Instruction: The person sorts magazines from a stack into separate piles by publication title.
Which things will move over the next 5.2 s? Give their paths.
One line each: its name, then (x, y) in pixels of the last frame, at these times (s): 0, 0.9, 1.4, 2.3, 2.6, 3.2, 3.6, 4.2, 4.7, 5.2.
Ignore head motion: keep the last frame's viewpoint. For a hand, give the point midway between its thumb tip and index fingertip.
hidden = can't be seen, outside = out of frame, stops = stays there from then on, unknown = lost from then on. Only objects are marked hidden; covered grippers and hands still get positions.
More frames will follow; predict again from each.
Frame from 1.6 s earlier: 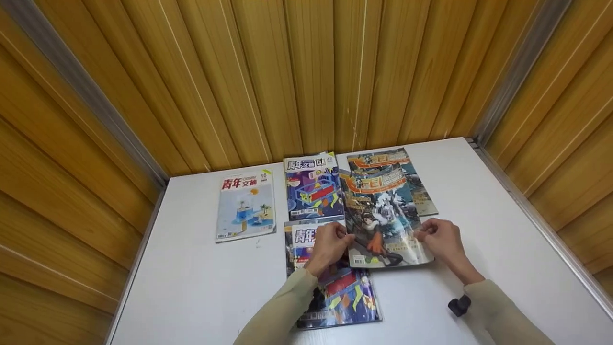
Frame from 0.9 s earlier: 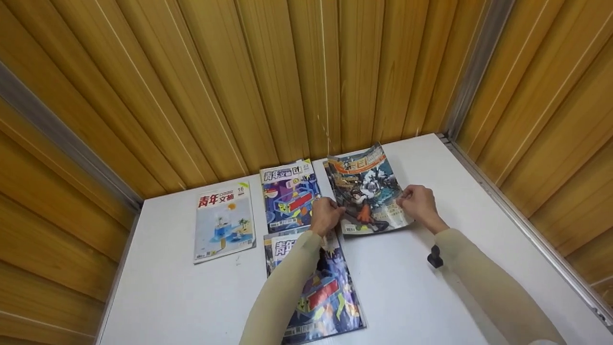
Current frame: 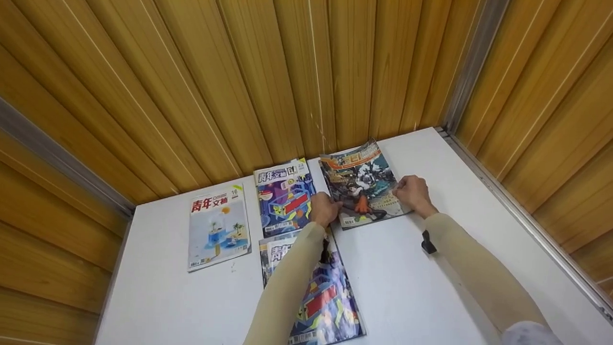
left hand: (344, 209) (345, 208) (340, 208) (314, 259) (295, 293) (272, 328) (280, 327) (280, 326) (280, 325) (293, 325)
right hand: (402, 194) (405, 194) (402, 195) (378, 255) (360, 287) (355, 307) (355, 311) (357, 313) stops

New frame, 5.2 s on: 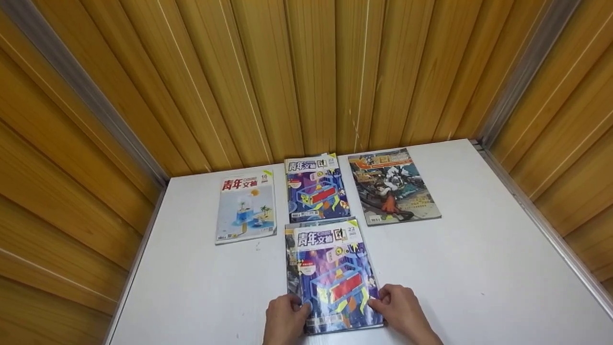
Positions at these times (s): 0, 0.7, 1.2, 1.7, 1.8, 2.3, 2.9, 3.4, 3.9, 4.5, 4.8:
purple magazine, issue 22: (337, 276) (340, 275) (341, 274) (340, 274) (340, 274) (340, 276) (330, 260) (318, 235) (312, 205) (315, 188) (313, 185)
left hand: (311, 308) (315, 309) (319, 306) (320, 307) (319, 307) (319, 309) (306, 295) (296, 268) (294, 233) (300, 209) (298, 208)
right hand: (378, 305) (381, 304) (381, 304) (381, 302) (381, 303) (381, 305) (372, 290) (360, 262) (352, 228) (352, 205) (350, 202)

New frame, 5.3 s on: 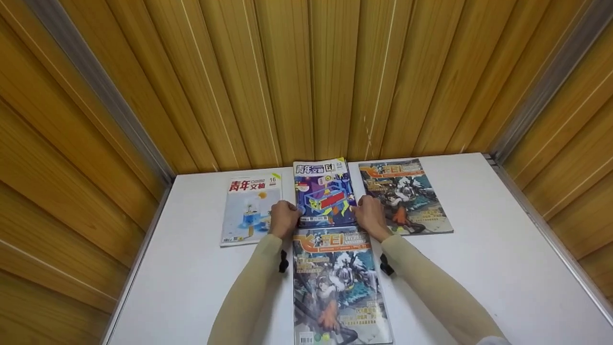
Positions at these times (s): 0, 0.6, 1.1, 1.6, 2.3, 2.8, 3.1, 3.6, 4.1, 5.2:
left hand: (304, 215) (302, 231) (296, 279) (296, 298) (304, 302) stops
right hand: (360, 212) (364, 235) (372, 270) (378, 286) (379, 297) (380, 299) (382, 299) (385, 300) (385, 308) (382, 290)

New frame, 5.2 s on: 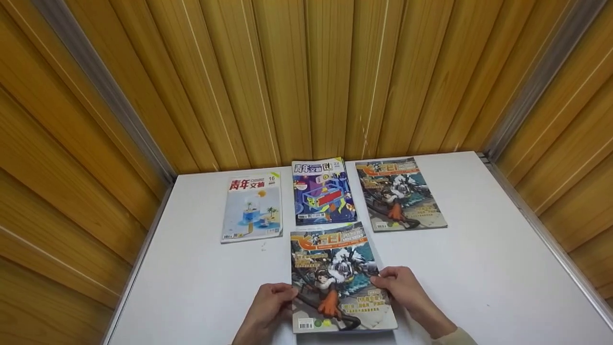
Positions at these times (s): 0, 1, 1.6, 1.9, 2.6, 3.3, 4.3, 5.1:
orange-titled magazine with illustrated warrior cover: (338, 278) (323, 257) (321, 239) (333, 220) (373, 195) (398, 192) stops
white magazine with red title and popsicle cover: hidden (339, 310) (339, 310) (339, 310) (339, 310) (339, 310) (339, 310) (347, 270)
left hand: (304, 294) (290, 275) (290, 255) (305, 238) (345, 210) (372, 206) (331, 228) (308, 299)
right hand: (378, 283) (363, 261) (358, 244) (370, 228) (406, 201) (430, 196) (410, 230) (372, 293)

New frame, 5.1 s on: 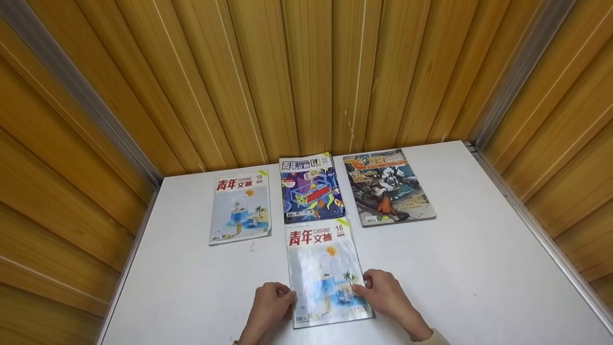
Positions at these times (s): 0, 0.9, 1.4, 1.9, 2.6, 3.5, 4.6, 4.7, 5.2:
white magazine with red title and popsicle cover: (327, 271) (329, 270) (327, 268) (323, 269) (319, 269) (306, 275) (228, 237) (226, 230) (225, 210)
left hand: (298, 297) (309, 289) (307, 284) (303, 284) (300, 283) (288, 299) (220, 261) (219, 253) (217, 228)
right hand: (362, 288) (366, 292) (362, 288) (359, 289) (354, 284) (344, 289) (274, 246) (271, 241) (266, 219)

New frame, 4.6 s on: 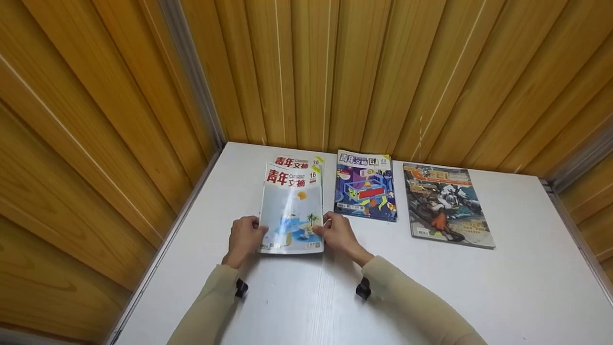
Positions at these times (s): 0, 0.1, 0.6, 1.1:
white magazine with red title and popsicle cover: (292, 209) (291, 202) (290, 185) (294, 184)
left hand: (269, 231) (269, 223) (269, 200) (271, 197)
right hand: (322, 230) (320, 225) (316, 204) (319, 202)

